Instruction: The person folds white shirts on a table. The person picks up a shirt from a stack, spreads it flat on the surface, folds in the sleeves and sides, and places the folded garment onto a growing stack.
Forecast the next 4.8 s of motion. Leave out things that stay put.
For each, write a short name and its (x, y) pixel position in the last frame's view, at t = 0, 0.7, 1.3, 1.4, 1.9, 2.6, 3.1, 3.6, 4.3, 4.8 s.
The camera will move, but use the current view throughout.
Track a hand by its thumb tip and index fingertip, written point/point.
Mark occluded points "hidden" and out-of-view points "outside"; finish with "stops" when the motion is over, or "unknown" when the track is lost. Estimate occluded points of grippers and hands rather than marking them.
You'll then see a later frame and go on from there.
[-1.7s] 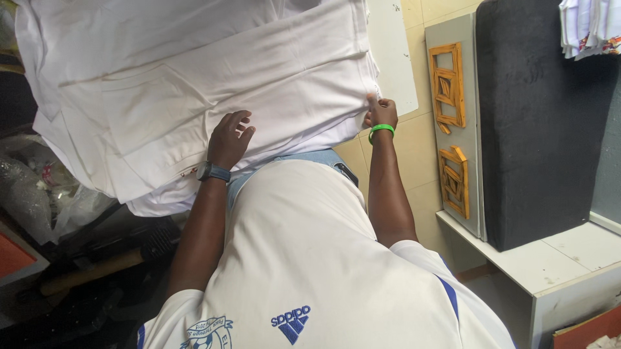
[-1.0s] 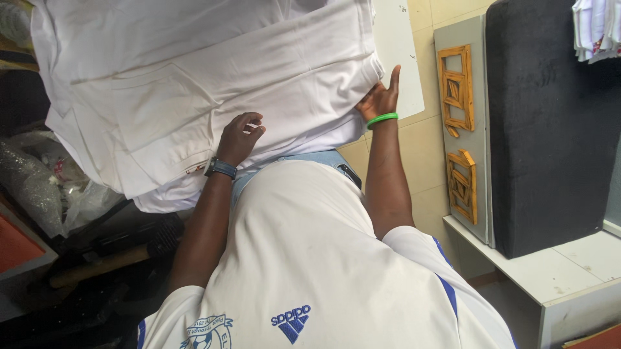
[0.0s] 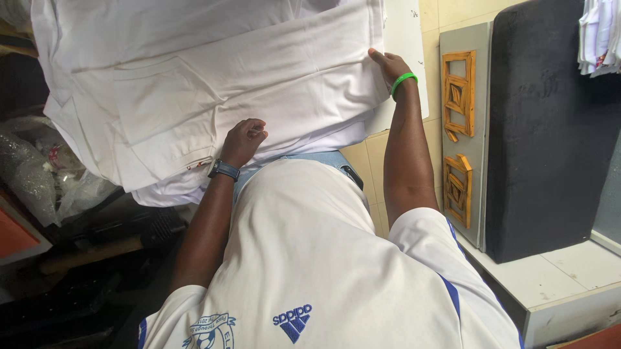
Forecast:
white polo shirt with logo: (233, 95) (227, 96) (201, 107) (192, 108) (197, 109) (194, 111) (189, 116) (193, 105) (209, 94) (195, 106)
left hand: (264, 133)/(264, 126) (261, 136)/(261, 129) (254, 138)/(254, 132) (248, 139)/(247, 133) (256, 143)/(236, 129) (242, 145)/(217, 132) (241, 155)/(239, 146) (218, 94)/(212, 83) (200, 52)/(195, 40) (300, 129)/(304, 103)
right hand: (370, 49)/(374, 65) (374, 38)/(394, 53) (274, 58)/(282, 36) (237, 79)/(239, 68) (225, 138)/(220, 111) (262, 154)/(253, 144) (242, 104)/(237, 100) (266, 37)/(264, 27) (281, 23)/(282, 20) (269, 32)/(282, 26)

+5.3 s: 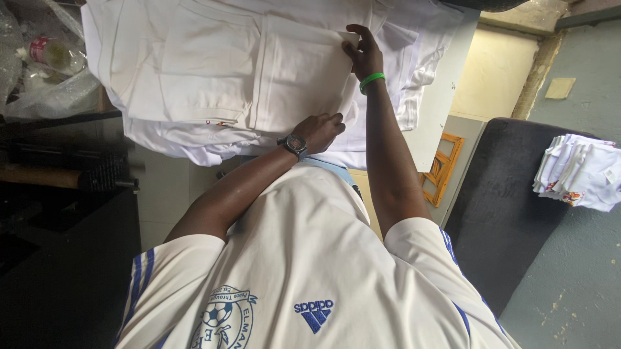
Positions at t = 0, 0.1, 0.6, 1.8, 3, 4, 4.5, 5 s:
white polo shirt with logo: (241, 70) (241, 71) (261, 71) (265, 69) (274, 72) (229, 62) (201, 70) (202, 64)
left hand: (328, 133)/(334, 133) (325, 132)/(331, 136) (352, 134)/(357, 138) (287, 127)/(276, 139) (355, 146)/(362, 146) (221, 108)/(207, 99) (172, 106)/(169, 106) (179, 103)/(178, 102)
right hand: (346, 45)/(346, 29) (346, 44)/(347, 29) (371, 46)/(376, 32) (312, 25)/(309, 17) (374, 54)/(382, 43) outside outside (192, 16)/outside

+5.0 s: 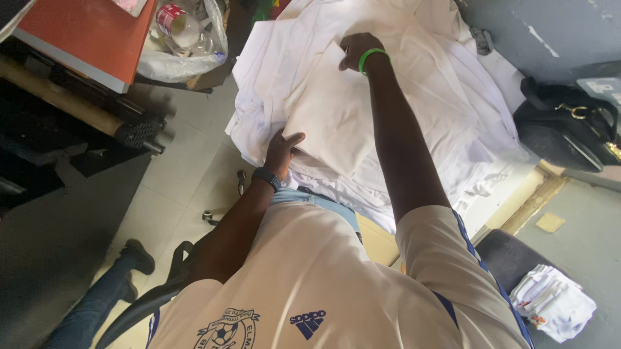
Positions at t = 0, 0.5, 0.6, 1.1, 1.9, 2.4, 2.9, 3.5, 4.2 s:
white polo shirt with logo: (332, 111) (423, 109) (424, 119) (382, 141) (406, 163) (463, 284) (487, 331) (564, 344) (558, 305)
left hand: (304, 136)/(298, 132) (360, 126)/(355, 125) (351, 124)/(367, 123) (323, 129)/(329, 123) (385, 160)/(382, 150) (457, 258)/(461, 252) (498, 304)/(498, 298) (604, 343)/(601, 337) (581, 286)/(579, 279)
right hand: (340, 71)/(347, 56) (486, 127)/(493, 125) (474, 173)/(474, 160) (402, 195)/(404, 188) (413, 186)/(412, 179) (465, 315)/(464, 303) outside outside (534, 317)/(524, 315)

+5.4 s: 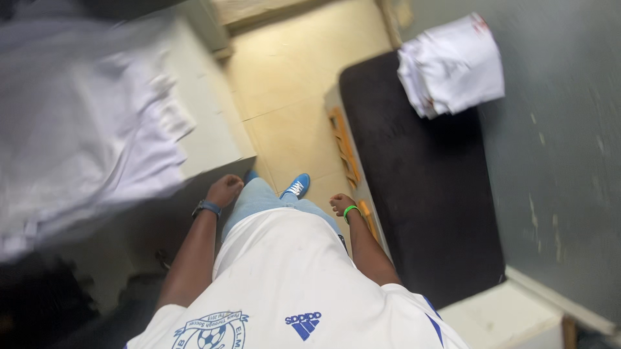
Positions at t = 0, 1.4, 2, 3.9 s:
white polo shirt with logo: (63, 136) (82, 149) (87, 154) outside
left hand: (242, 183)/(241, 180) outside outside outside
right hand: (329, 201)/(330, 199) (163, 167)/(161, 154) (152, 208)/(154, 191) (95, 75)/(106, 68)

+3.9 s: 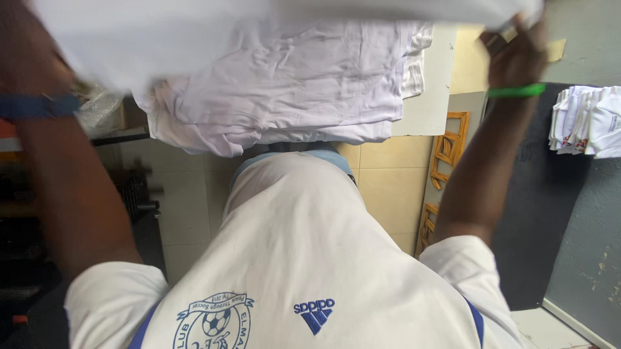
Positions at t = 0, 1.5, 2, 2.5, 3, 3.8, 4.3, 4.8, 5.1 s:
white polo shirt with logo: (262, 15) (281, 57) (280, 55) (265, 57) (272, 63) (294, 60) (293, 58) (291, 61) (277, 69)
left hand: outside (178, 66)/(166, 63) (175, 57)/(157, 65) (165, 101)/(155, 96) (165, 95)/(163, 98) (160, 99)/(155, 103) (157, 98)/(152, 106) (155, 114)/(145, 111) (161, 121)/(154, 120)
right hand: (516, 23)/(527, 20) (406, 56)/(402, 58) (398, 70)/(405, 63) (380, 68)/(387, 59) (395, 92)/(404, 91) (396, 97)/(406, 98) (396, 97)/(401, 99) (406, 98)/(411, 100) (402, 96)/(406, 95)

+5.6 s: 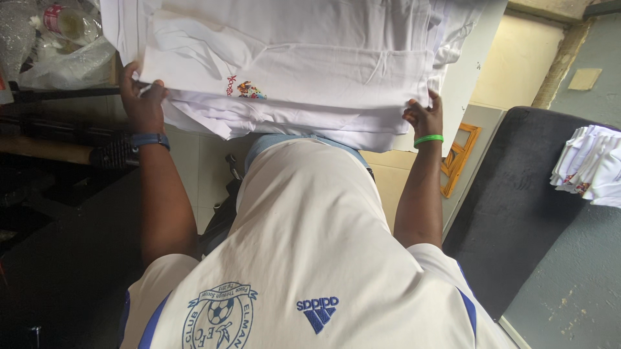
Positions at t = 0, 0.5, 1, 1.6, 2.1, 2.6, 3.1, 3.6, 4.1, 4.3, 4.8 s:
white polo shirt with logo: (281, 53) (287, 26) (284, 31) (280, 51) (283, 52) (275, 45) (267, 44) (272, 42) (280, 38) (275, 42) (276, 51)
left hand: (155, 79)/(135, 65) (148, 21)/(133, 3) (131, 20)/(129, 23) (136, 82)/(129, 87) (172, 13)/(161, 23) (169, 64)/(160, 63) (177, 57)/(166, 61) (162, 24)/(159, 14) (167, 29)/(161, 16) (158, 41)/(148, 13) (151, 86)/(142, 87)
right hand: (410, 99)/(424, 90) (428, 64)/(434, 52) (435, 67)/(433, 65) (409, 110)/(410, 104) (285, 77)/(286, 73) (242, 61)/(250, 61) (243, 79)/(255, 84) (245, 78)/(257, 82) (264, 46)/(268, 47) (270, 59)/(272, 55) (403, 119)/(409, 122)

